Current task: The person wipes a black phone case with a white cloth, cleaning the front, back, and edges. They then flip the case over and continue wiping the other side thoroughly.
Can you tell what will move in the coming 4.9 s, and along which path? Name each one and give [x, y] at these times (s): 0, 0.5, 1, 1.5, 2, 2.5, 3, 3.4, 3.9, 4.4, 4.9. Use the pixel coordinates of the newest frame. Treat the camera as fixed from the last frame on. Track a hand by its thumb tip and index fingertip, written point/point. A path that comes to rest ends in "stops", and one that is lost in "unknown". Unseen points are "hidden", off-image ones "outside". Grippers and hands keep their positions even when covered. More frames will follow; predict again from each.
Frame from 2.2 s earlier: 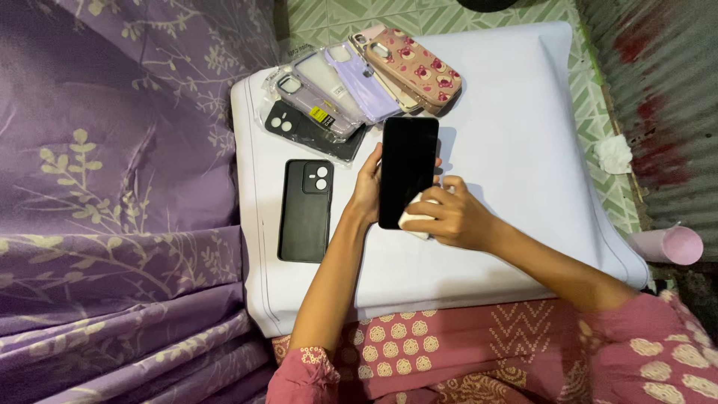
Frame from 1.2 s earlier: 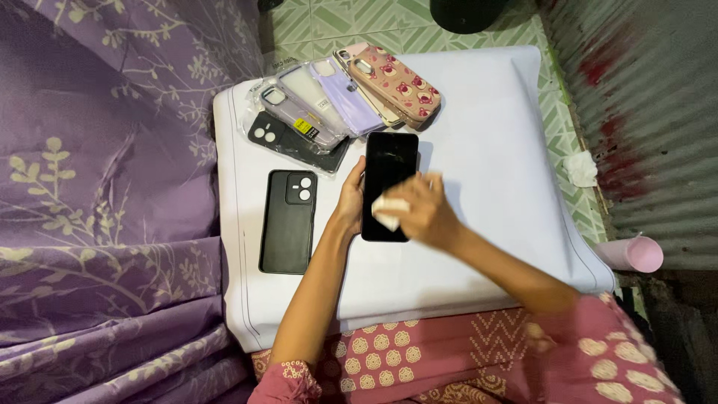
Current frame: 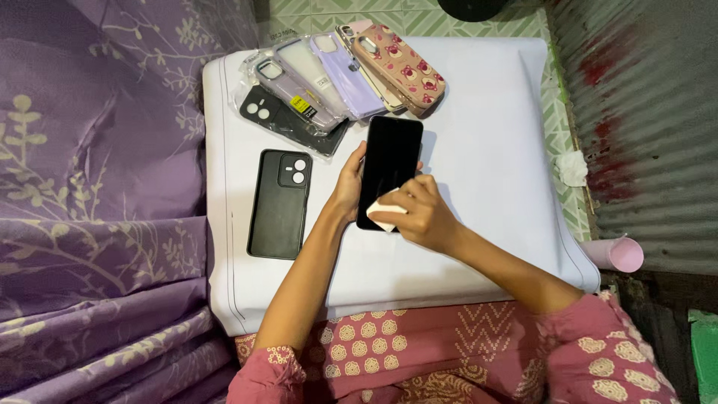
smartphone with iridescent gold back: [389, 173] [387, 188] [387, 177] [389, 175] [390, 175] [391, 165] [391, 152] [384, 180] [383, 174] [386, 184] [388, 169]
white cloth: [385, 211] [385, 162] [384, 130] [408, 133] [416, 149] [381, 193] [381, 182] [399, 170] [402, 169] [395, 161] [376, 228]
right hand: [391, 208]/[369, 210] [389, 164]/[372, 159] [395, 134]/[373, 124] [417, 140]/[396, 124] [427, 154]/[404, 138] [389, 191]/[366, 184] [387, 186]/[370, 179] [405, 176]/[386, 167] [410, 171]/[391, 167] [403, 171]/[384, 161] [387, 226]/[366, 225]

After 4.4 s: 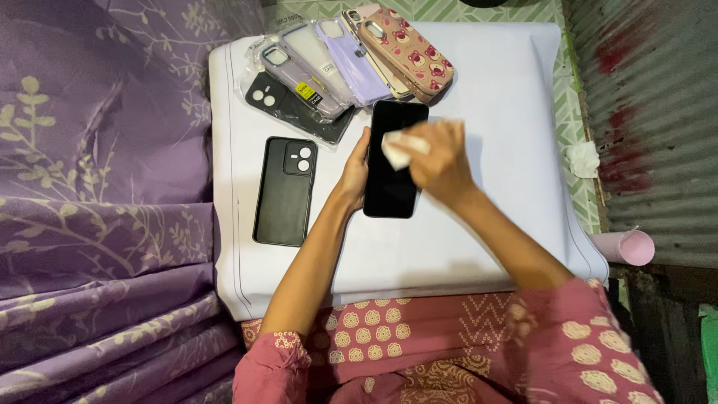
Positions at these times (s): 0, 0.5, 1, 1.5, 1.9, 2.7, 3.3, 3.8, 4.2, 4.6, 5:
smartphone with iridescent gold back: [392, 172] [394, 157] [395, 156] [388, 150] [385, 157] [389, 126] [387, 109] [403, 111] [398, 108] [392, 110] [388, 109]
white cloth: [401, 148] [381, 216] [404, 207] [383, 184] [398, 126] [410, 106] [393, 71] [425, 58] [412, 61] [402, 65] [395, 67]
left hand: [367, 127]/[404, 133] [364, 124]/[416, 129] [364, 124]/[415, 133] [354, 123]/[406, 125] [363, 126]/[397, 125] [365, 103]/[401, 106] [368, 88]/[401, 85] [379, 91]/[405, 89] [371, 87]/[404, 85] [370, 90]/[400, 87] [366, 88]/[396, 84]
right hand: [409, 159]/[390, 148] [392, 214]/[371, 212] [411, 202]/[393, 201] [388, 185]/[382, 162] [399, 134]/[395, 111] [407, 110]/[411, 91] [402, 83]/[396, 56] [423, 64]/[423, 37] [417, 68]/[411, 42] [407, 72]/[401, 47] [405, 77]/[394, 51]

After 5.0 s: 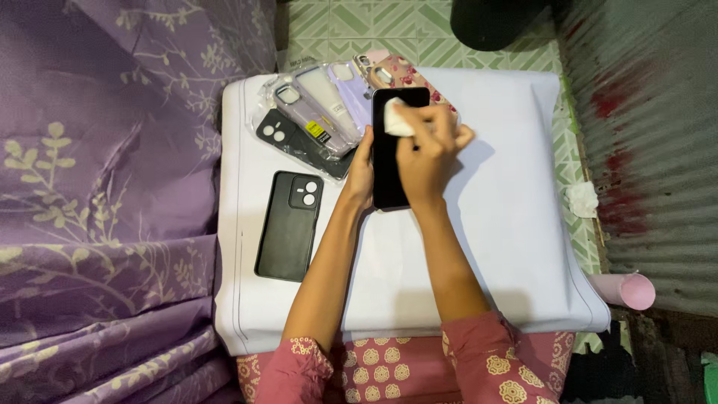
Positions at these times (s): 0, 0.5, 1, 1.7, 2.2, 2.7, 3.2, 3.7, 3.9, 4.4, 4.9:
smartphone with iridescent gold back: [389, 151] [395, 155] [398, 154] [376, 191] [387, 177] [393, 177] [381, 184] [381, 186] [391, 179] stops
white cloth: [397, 119] [409, 117] [415, 114] [379, 167] [395, 143] [401, 138] [379, 157] [382, 162] [393, 138] [395, 136] [399, 156]
left hand: [368, 132]/[397, 128] [372, 135]/[398, 129] [376, 135]/[403, 132] [356, 163]/[386, 162] [361, 152]/[390, 151] [370, 150]/[403, 152] [367, 152]/[393, 146] [366, 151]/[391, 147] [371, 152]/[400, 150] stops
right hand: [406, 128]/[396, 105] [415, 127]/[410, 103] [422, 124]/[417, 99] [386, 172]/[373, 156] [409, 155]/[389, 138] [413, 149]/[397, 127] [391, 165]/[371, 149] [396, 168]/[374, 152] [404, 145]/[386, 128] [405, 145]/[387, 126] [411, 166]/[394, 150]

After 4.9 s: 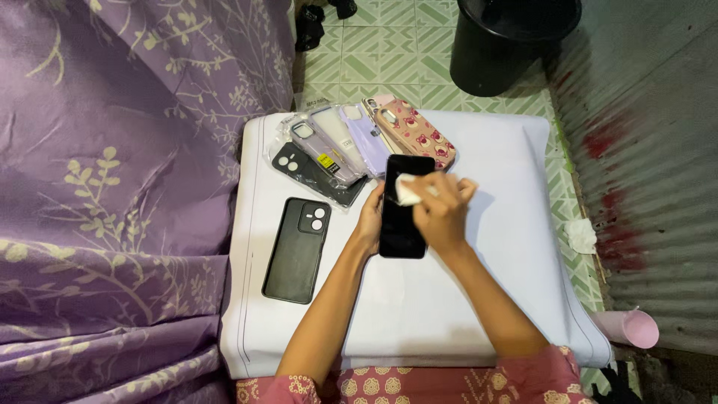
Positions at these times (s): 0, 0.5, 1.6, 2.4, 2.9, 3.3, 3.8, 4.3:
white cloth: [408, 190] [398, 192] [420, 193] [392, 253] [390, 258] [423, 254] [410, 227] [397, 199]
left hand: [382, 183]/[410, 186] [380, 184]/[406, 183] [383, 184]/[412, 188] [381, 184]/[417, 187] [383, 183]/[423, 185] [385, 181]/[425, 180] [380, 183]/[418, 184] [382, 182]/[408, 184]
right hand: [420, 199]/[404, 184] [410, 195]/[391, 183] [433, 201]/[414, 187] [399, 251]/[381, 247] [399, 256]/[382, 256] [433, 254]/[415, 257] [423, 231]/[403, 223] [412, 205]/[394, 190]

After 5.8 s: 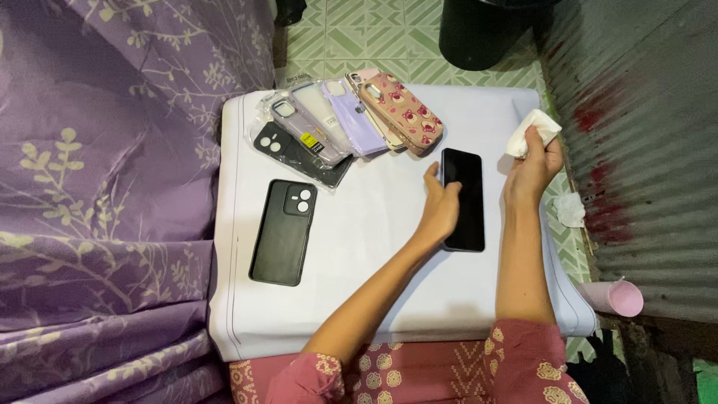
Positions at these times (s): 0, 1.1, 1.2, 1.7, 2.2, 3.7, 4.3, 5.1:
smartphone with iridescent gold back: [466, 200] [464, 195] [465, 195] [454, 181] [403, 207] [246, 193] [228, 190] [225, 229]
white cloth: [531, 132] [511, 133] [512, 133] [521, 132] [543, 139] [410, 158] [382, 215] [379, 191]
black phone case (unwrapped): [283, 232] [283, 232] [283, 232] [283, 232] [283, 232] [357, 165] [332, 212] [302, 190]
left hand: [455, 179]/[434, 159] [483, 203]/[432, 175] [483, 205]/[433, 174] [480, 223]/[434, 157] [390, 210]/[406, 186] [279, 203]/[222, 183] [250, 204]/[202, 183] [317, 166]/[354, 171]
right hand: [534, 130]/[536, 121] [509, 129]/[511, 120] [509, 129]/[511, 120] [521, 130]/[527, 117] [546, 131]/[554, 120] [398, 155]/[405, 159] [371, 211]/[377, 215] [376, 192]/[375, 185]

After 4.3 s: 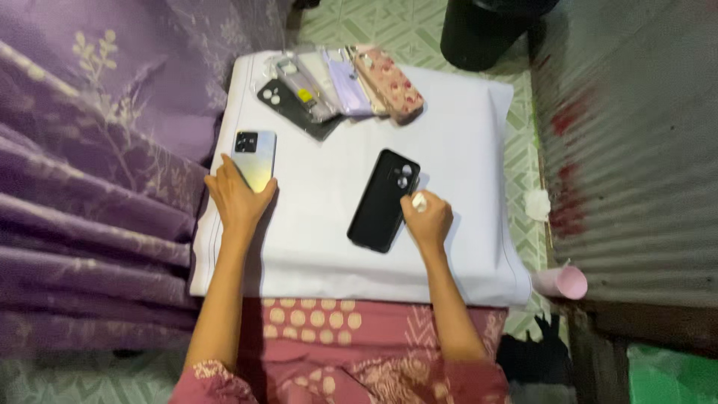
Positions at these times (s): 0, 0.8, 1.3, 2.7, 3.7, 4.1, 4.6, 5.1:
smartphone with iridescent gold back: [254, 163] [258, 210] stops
white cloth: [420, 202] [436, 180] [385, 159] [367, 184] [377, 182] [392, 160] [378, 180] [375, 184]
black phone case (unwrapped): [384, 201] [372, 179] [374, 190] [371, 170] [361, 189] [371, 182] [368, 198] [374, 200]
left hand: [274, 179]/[221, 152] [360, 144]/[401, 152] [368, 149]/[400, 154] [359, 148]/[395, 150] [361, 149]/[396, 151] [365, 149]/[397, 149] [363, 150]/[399, 155] [366, 151]/[400, 158]
right hand: [408, 197]/[414, 201] [433, 181]/[431, 172] [394, 165]/[379, 155] [380, 190]/[362, 167] [378, 186]/[373, 167] [391, 164]/[388, 145] [383, 188]/[376, 168] [383, 193]/[374, 171]

